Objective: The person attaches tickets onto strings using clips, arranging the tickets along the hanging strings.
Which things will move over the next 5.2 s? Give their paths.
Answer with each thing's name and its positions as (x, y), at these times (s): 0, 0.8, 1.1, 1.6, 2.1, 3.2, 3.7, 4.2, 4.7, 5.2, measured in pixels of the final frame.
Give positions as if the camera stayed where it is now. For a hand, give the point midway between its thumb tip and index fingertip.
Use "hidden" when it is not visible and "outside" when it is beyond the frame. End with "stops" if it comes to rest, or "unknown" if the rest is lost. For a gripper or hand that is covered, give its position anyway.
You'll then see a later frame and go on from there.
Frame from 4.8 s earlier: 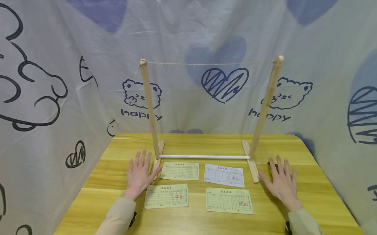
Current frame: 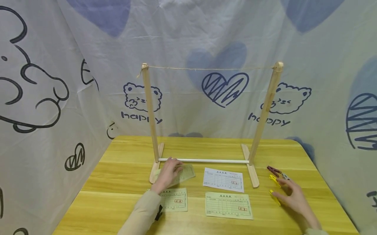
pale green paper ticket: (176, 176) (177, 172) (177, 170) (178, 169) (178, 166) (179, 163) (179, 159) (180, 154) (180, 150) (179, 146)
yellow plastic clip: (275, 196) (276, 195) (272, 192) (268, 186) (268, 186) (267, 179) (267, 171) (266, 166) (266, 161) (263, 157)
left hand: (182, 164) (181, 159) (180, 158) (178, 157) (176, 153) (175, 149) (174, 146) (173, 143) (171, 139) (169, 135)
right hand: (269, 183) (269, 193) (266, 190) (263, 183) (263, 184) (264, 178) (263, 170) (263, 164) (265, 158) (264, 156)

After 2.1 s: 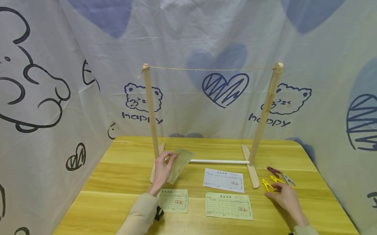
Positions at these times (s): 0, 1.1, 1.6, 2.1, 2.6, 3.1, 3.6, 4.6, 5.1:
pale green paper ticket: (178, 166) (180, 163) (180, 159) (180, 154) (180, 150) (179, 146) (177, 141) (171, 131) (171, 128)
yellow plastic clip: (269, 187) (268, 179) (268, 172) (266, 167) (266, 162) (264, 157) (258, 149) (249, 130) (242, 122)
left hand: (177, 153) (176, 149) (174, 146) (173, 143) (172, 139) (170, 135) (167, 130) (160, 121) (160, 118)
right hand: (263, 185) (264, 179) (263, 171) (263, 164) (265, 159) (264, 156) (259, 148) (252, 129) (244, 120)

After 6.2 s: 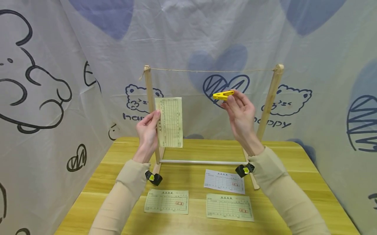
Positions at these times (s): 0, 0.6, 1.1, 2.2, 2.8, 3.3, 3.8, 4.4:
pale green paper ticket: (170, 122) (169, 118) (169, 115) (168, 110) (168, 109) (168, 106) (167, 105) (166, 103)
yellow plastic clip: (223, 95) (215, 82) (209, 76) (192, 68) (183, 65) (177, 63) (171, 62) (167, 62)
left hand: (160, 111) (158, 108) (158, 105) (157, 100) (157, 98) (157, 96) (156, 94) (155, 93)
right hand: (226, 95) (217, 82) (211, 76) (193, 66) (185, 62) (178, 59) (171, 57) (165, 57)

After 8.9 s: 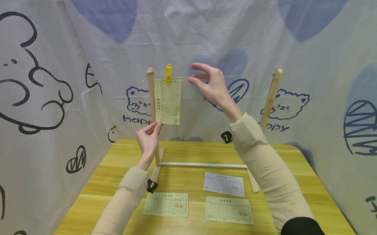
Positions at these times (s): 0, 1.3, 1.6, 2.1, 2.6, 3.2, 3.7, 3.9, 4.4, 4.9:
pale green ticket with red stamp: (166, 204) (166, 204) (166, 204) (166, 204) (166, 204) (168, 205) (172, 200) (173, 198) stops
left hand: (160, 122) (171, 154) (174, 163) (179, 178) (180, 186) (178, 191) (182, 188) stops
right hand: (189, 74) (230, 137) (237, 152) (254, 170) (260, 177) (258, 182) stops

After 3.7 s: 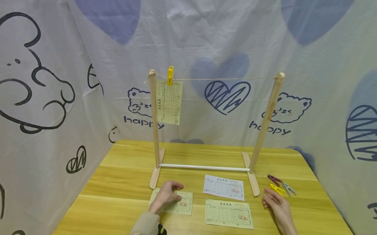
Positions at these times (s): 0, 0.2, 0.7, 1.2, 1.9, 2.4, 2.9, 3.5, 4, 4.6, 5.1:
right hand: (257, 187) (258, 187) (258, 188) (259, 188) (257, 188) (257, 188) (257, 188) (263, 186) (274, 189) stops

